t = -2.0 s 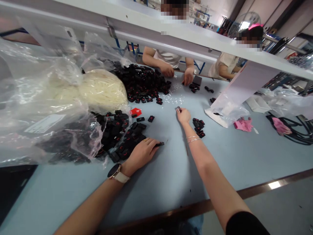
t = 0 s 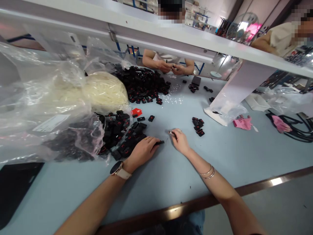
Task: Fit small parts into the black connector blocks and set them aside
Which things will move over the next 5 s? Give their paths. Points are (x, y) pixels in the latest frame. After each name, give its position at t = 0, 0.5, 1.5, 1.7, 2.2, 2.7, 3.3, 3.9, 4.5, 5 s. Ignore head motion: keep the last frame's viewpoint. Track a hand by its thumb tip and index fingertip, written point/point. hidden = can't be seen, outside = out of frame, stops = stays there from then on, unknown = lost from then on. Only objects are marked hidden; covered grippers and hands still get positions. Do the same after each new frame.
small metal snips: (173, 134) (174, 136) (169, 144) (168, 145) (167, 143) (166, 147) (169, 143) stops
right hand: (172, 135)/(168, 134) (171, 137)/(167, 135) (165, 146)/(162, 139) (165, 146)/(161, 140) (166, 143)/(161, 140) (166, 146)/(160, 145) (168, 142)/(163, 141) (169, 141)/(162, 140) (169, 144)/(161, 141) (166, 142)/(163, 140)

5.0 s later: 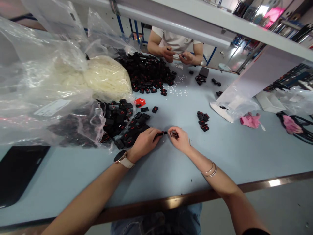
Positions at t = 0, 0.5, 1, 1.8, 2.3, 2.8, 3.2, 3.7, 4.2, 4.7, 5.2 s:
small metal snips: (174, 134) (168, 142) (175, 135) (171, 140) (176, 138) (179, 137) (176, 138) (175, 138) (173, 137) (177, 137) (176, 137)
right hand: (169, 135)/(166, 133) (167, 142)/(163, 142) (171, 134)/(166, 133) (169, 138)/(163, 136) (171, 136)/(166, 133) (177, 133)/(174, 137) (172, 135)/(171, 138) (170, 134)/(169, 138) (168, 132)/(167, 138) (174, 132)/(172, 137) (172, 133)/(171, 137)

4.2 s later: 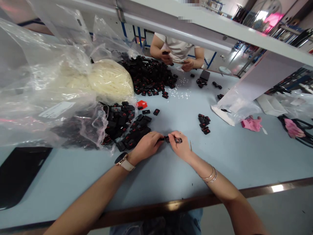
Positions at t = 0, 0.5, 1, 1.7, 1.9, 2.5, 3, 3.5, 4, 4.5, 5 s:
small metal snips: (175, 140) (178, 140) (178, 140) (176, 138) (180, 139) (185, 132) (183, 131) (180, 133) (188, 131) (181, 133) (181, 136)
black connector block: (164, 138) (164, 138) (165, 138) (165, 138) (164, 138) (164, 138) (159, 127) (148, 106) stops
left hand: (162, 140)/(163, 140) (163, 140)/(163, 139) (162, 140)/(163, 139) (162, 140)/(163, 139) (163, 140)/(163, 139) (163, 141)/(166, 138) (161, 138)/(164, 132) (166, 144)/(170, 141) stops
right hand: (169, 135)/(169, 140) (176, 135)/(173, 139) (174, 136)/(172, 140) (172, 133)/(170, 138) (176, 135)/(174, 138) (188, 124)/(183, 130) (185, 124)/(181, 131) (179, 125)/(177, 133) (185, 126)/(181, 132) (174, 129)/(174, 137) (187, 127)/(177, 131)

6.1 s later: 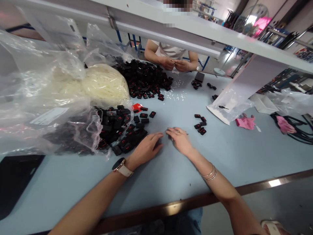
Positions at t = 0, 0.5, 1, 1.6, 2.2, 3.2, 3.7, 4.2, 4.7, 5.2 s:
small metal snips: (171, 137) (176, 135) (165, 104) (182, 94) (175, 96) (173, 97) (171, 98) (168, 98) (173, 110) (167, 110)
black connector block: (169, 133) (162, 141) stops
bunch of tiny white parts: hidden hidden (176, 98) (176, 98) (173, 97) (168, 114) (171, 116) stops
right hand: (174, 136)/(167, 132) (170, 132)/(168, 132) (164, 103)/(164, 105) (182, 95)/(181, 93) (172, 95)/(174, 96) (172, 114)/(166, 114) (168, 101)/(168, 100) (166, 99)/(166, 100) (171, 113)/(171, 114) (166, 112)/(167, 115)

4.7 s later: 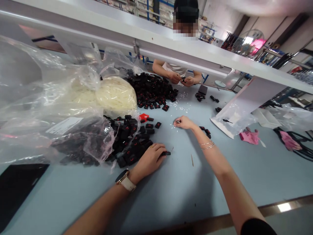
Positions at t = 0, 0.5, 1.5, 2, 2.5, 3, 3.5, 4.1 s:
small metal snips: (178, 121) (172, 121) (181, 134) (174, 149) (173, 154) (170, 159) (179, 142) hidden
right hand: (176, 124)/(175, 125) (171, 123)/(171, 126) (176, 136)/(175, 136) (168, 151)/(168, 153) (168, 155)/(166, 156) (167, 158)/(164, 155) (177, 141)/(176, 136) (179, 140)/(176, 139)

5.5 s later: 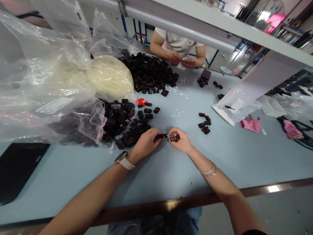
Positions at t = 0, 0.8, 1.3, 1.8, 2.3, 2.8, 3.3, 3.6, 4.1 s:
small metal snips: (174, 138) (168, 142) (167, 143) (182, 142) (177, 139) (175, 140) (174, 139) (174, 138) (177, 139)
right hand: (170, 137)/(169, 134) (167, 139)/(163, 136) (166, 140)/(162, 138) (178, 138)/(171, 133) (179, 136)/(172, 140) (176, 137)/(170, 140) (173, 134)/(169, 139) (172, 132)/(168, 138) (179, 134)/(171, 139)

